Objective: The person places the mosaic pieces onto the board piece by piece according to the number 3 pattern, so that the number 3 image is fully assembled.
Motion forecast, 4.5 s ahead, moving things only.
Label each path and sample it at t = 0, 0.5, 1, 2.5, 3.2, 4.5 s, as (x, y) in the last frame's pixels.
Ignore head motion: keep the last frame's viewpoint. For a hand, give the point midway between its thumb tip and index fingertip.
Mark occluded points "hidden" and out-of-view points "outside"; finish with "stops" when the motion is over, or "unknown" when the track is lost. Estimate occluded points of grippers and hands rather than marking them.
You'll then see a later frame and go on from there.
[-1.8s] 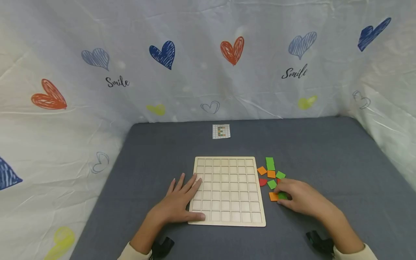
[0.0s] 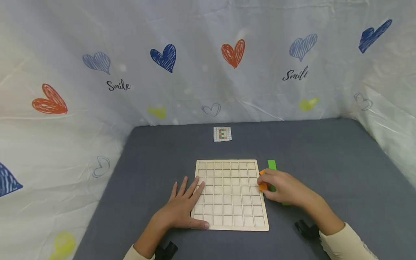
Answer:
orange square tile: (263, 186) (253, 180) (245, 176) (235, 172) stops
right hand: (260, 189) (251, 183) (241, 178) (233, 176) (243, 171) (271, 164)

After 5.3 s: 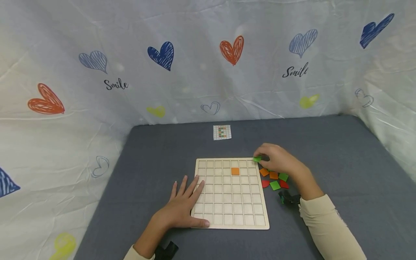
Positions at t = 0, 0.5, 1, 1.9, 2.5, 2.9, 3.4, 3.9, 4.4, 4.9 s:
green square tile: (257, 159) (251, 159) (243, 162) (229, 170) stops
right hand: (256, 161) (248, 162) (239, 164) (228, 171) (226, 172) (228, 173) (230, 175) (236, 180) (244, 179) (261, 177)

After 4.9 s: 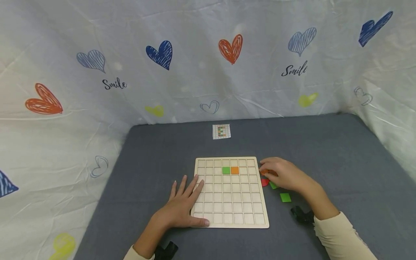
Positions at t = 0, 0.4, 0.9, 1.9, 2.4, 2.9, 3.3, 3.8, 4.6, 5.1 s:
red quarter-circle tile: (284, 183) (284, 183) (284, 183) (284, 183) (283, 183) (284, 183) (286, 185) (285, 182) (269, 171) (261, 166)
right hand: (261, 176) (272, 174) (280, 177) (280, 180) (279, 186) (280, 186) (284, 188) (285, 184) (268, 173) (259, 169)

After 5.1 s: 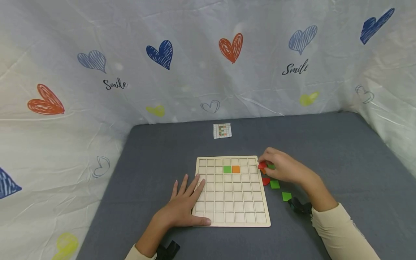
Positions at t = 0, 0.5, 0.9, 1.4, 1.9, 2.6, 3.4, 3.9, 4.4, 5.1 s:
red quarter-circle tile: (262, 165) (254, 164) (246, 164) (238, 165) (230, 167) (222, 168) (219, 170) stops
right hand: (260, 168) (253, 167) (244, 167) (236, 167) (229, 168) (221, 170) (217, 171) (217, 171) (217, 173) (219, 176)

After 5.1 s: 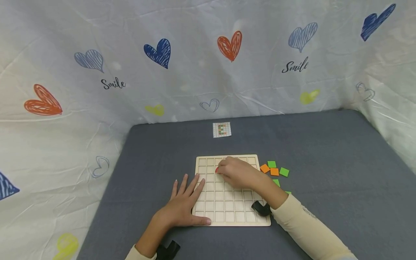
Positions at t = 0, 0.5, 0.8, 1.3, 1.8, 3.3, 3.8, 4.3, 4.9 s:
green square tile: (284, 172) (284, 172) (284, 172) (284, 172) (284, 172) (284, 171) (277, 171) (267, 170) (251, 169)
right hand: (218, 176) (230, 183) (244, 184) (267, 180) (280, 184) (283, 174) (276, 174) (266, 173) (252, 171)

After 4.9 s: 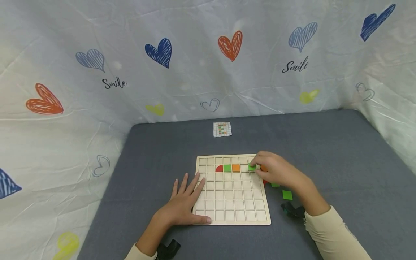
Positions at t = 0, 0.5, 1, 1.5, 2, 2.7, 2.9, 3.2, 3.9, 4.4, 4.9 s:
green square tile: (252, 168) (240, 169) (230, 173) (223, 177) (221, 176) stops
right hand: (252, 170) (240, 171) (228, 175) (223, 178) (220, 177) (220, 179) (218, 179) (218, 178) (220, 180) (233, 183) (265, 173)

